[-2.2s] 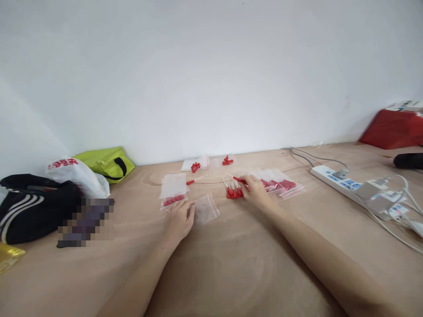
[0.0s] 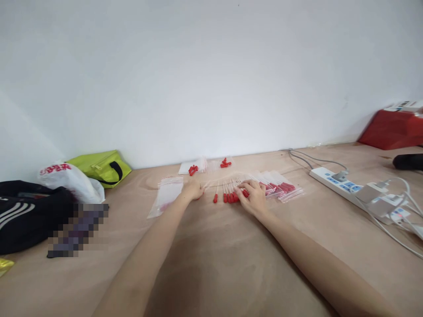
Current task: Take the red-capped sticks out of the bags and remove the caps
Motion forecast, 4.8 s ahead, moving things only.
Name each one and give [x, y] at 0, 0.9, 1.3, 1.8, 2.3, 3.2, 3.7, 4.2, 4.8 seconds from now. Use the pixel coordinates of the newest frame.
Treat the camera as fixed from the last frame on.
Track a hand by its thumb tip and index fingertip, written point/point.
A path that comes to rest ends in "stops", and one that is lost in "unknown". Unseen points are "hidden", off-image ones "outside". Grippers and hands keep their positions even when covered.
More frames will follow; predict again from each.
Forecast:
clear zip bag: hidden [259, 185] [261, 181] [230, 192] [231, 234] [220, 234] [219, 235] [217, 235] [215, 235]
red-capped stick: [204, 187] [216, 194] [216, 198] hidden hidden hidden hidden hidden hidden
left hand: [202, 189]/[201, 192] [217, 194]/[216, 190] [223, 208]/[217, 193] [221, 206]/[218, 195] [215, 206]/[212, 198] [224, 226]/[229, 216] [224, 225]/[229, 222] [219, 221]/[225, 225] [221, 222]/[230, 224]
right hand: [238, 188]/[238, 190] [264, 183]/[267, 185] [267, 173]/[271, 174] [245, 181]/[248, 188] [238, 214]/[243, 216] [227, 222]/[233, 206] [225, 223]/[230, 208] [229, 224]/[228, 223] [231, 225]/[227, 231]

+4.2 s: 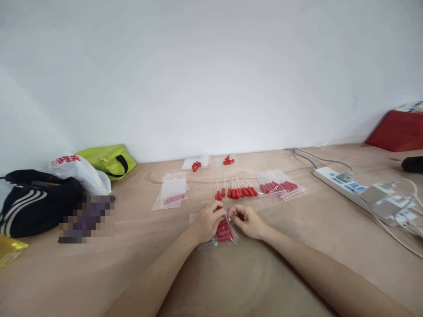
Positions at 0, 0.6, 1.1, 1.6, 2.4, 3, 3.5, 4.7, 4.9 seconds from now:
clear zip bag: [218, 229] [216, 228] [216, 229] [213, 233] [215, 223] [216, 224] [216, 223] [214, 220] [216, 224]
bunch of red-capped sticks: hidden hidden hidden hidden hidden hidden [226, 219] [253, 173] [233, 182]
left hand: [220, 216]/[227, 220] [223, 217]/[231, 219] [223, 218]/[228, 221] [218, 215]/[225, 219] [217, 235]/[219, 211] [217, 232]/[219, 218] [217, 233]/[217, 218] [211, 233]/[216, 216] [210, 231]/[218, 222]
right hand: [230, 219]/[229, 218] [232, 220]/[228, 226] [231, 222]/[228, 224] [232, 222]/[233, 227] [229, 219]/[222, 210] [232, 230]/[225, 219] [226, 229]/[226, 221] [256, 174]/[257, 171] [233, 184]/[231, 179]

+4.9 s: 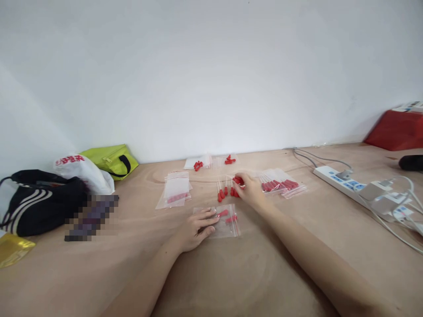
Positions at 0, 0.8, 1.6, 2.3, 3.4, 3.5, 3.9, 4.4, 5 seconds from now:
clear zip bag: [219, 222] [218, 222] [220, 223] [218, 222] [218, 222] [218, 222] [218, 222] [218, 235] [179, 194]
bunch of red-capped sticks: [235, 180] [231, 188] hidden hidden hidden hidden hidden hidden hidden
bunch of red-capped sticks: [224, 217] [224, 217] [228, 221] [237, 221] [245, 185] [244, 185] hidden hidden hidden
left hand: [213, 228]/[221, 219] [214, 230]/[218, 215] [216, 232]/[221, 217] [214, 230]/[217, 216] [214, 230]/[218, 217] [214, 231]/[218, 216] [213, 227]/[217, 217] [204, 215]/[204, 201] [172, 189]/[161, 181]
right hand: [235, 183]/[233, 177] [235, 195]/[235, 195] [230, 228]/[234, 221] [241, 227]/[235, 222] [246, 187]/[241, 184] [245, 188]/[241, 185] [238, 201]/[243, 204] [231, 212]/[233, 214] [234, 209]/[232, 205]

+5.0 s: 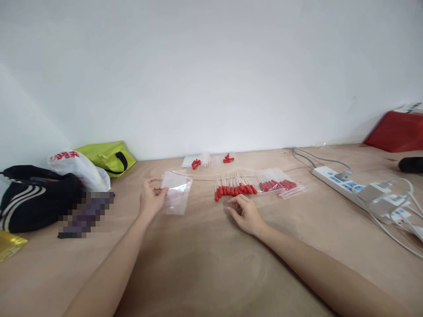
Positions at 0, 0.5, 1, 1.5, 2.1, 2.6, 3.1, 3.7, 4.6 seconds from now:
clear zip bag: [174, 193] [159, 194] [147, 197] [142, 198] stops
clear zip bag: hidden hidden hidden [172, 185] [172, 185] [198, 201] [202, 211] [214, 218] [237, 237]
left hand: [168, 187]/[157, 179] [182, 199]/[183, 194] [179, 194]/[183, 197] [175, 198]/[178, 193] [176, 191]/[181, 193] [208, 211]/[209, 215] [220, 235]/[217, 215] [222, 237]/[223, 245] [205, 197]/[206, 189]
right hand: [230, 208]/[229, 205] [230, 210]/[229, 208] [230, 210]/[229, 209] [230, 212]/[228, 210] [230, 212]/[228, 211] [226, 216]/[226, 215] [223, 209]/[225, 216] [228, 206]/[233, 211] [224, 229]/[223, 220]

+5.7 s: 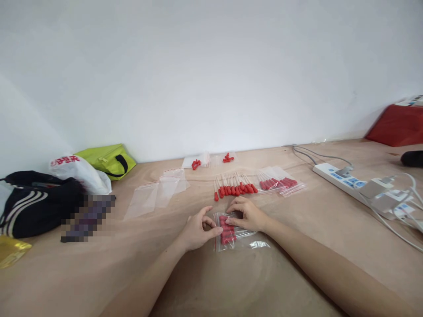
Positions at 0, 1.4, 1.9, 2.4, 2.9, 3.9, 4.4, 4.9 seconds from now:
clear zip bag: [239, 232] [239, 231] [238, 231] [238, 232] [235, 230] [231, 221] [233, 219] [227, 218]
bunch of red-capped sticks: hidden hidden hidden hidden hidden hidden [221, 219] [208, 216]
left hand: [219, 230]/[215, 208] [221, 224]/[214, 205] [222, 220]/[221, 222] [218, 218]/[213, 224] [214, 221]/[219, 214] [221, 226]/[226, 212] [219, 228]/[227, 220] [200, 217]/[202, 214]
right hand: [227, 224]/[226, 216] [221, 220]/[218, 220] [225, 214]/[223, 218] [222, 218]/[220, 221] [226, 216]/[222, 214] [236, 228]/[233, 213] stops

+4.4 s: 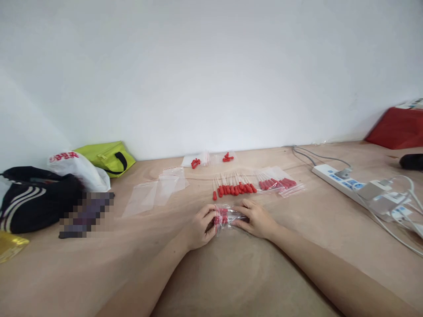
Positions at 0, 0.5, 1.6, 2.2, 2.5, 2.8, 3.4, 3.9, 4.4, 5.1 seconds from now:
clear zip bag: [231, 218] [226, 217] [226, 216] [226, 216] [226, 217] [228, 218] [224, 221] stops
bunch of red-capped sticks: [219, 217] [207, 214] [204, 187] [211, 189] [211, 189] [211, 189] [211, 189] [211, 189] hidden hidden
bunch of red-capped sticks: hidden hidden hidden hidden hidden [220, 215] [206, 215] [186, 192] [204, 190] [202, 189]
left hand: [217, 226]/[225, 220] [198, 216]/[200, 212] [209, 184]/[208, 189] [204, 189]/[203, 191] [207, 213]/[208, 215] [215, 222]/[220, 210] [202, 218]/[204, 217] [185, 196]/[185, 193] [205, 195]/[208, 189] [213, 214]/[213, 212]

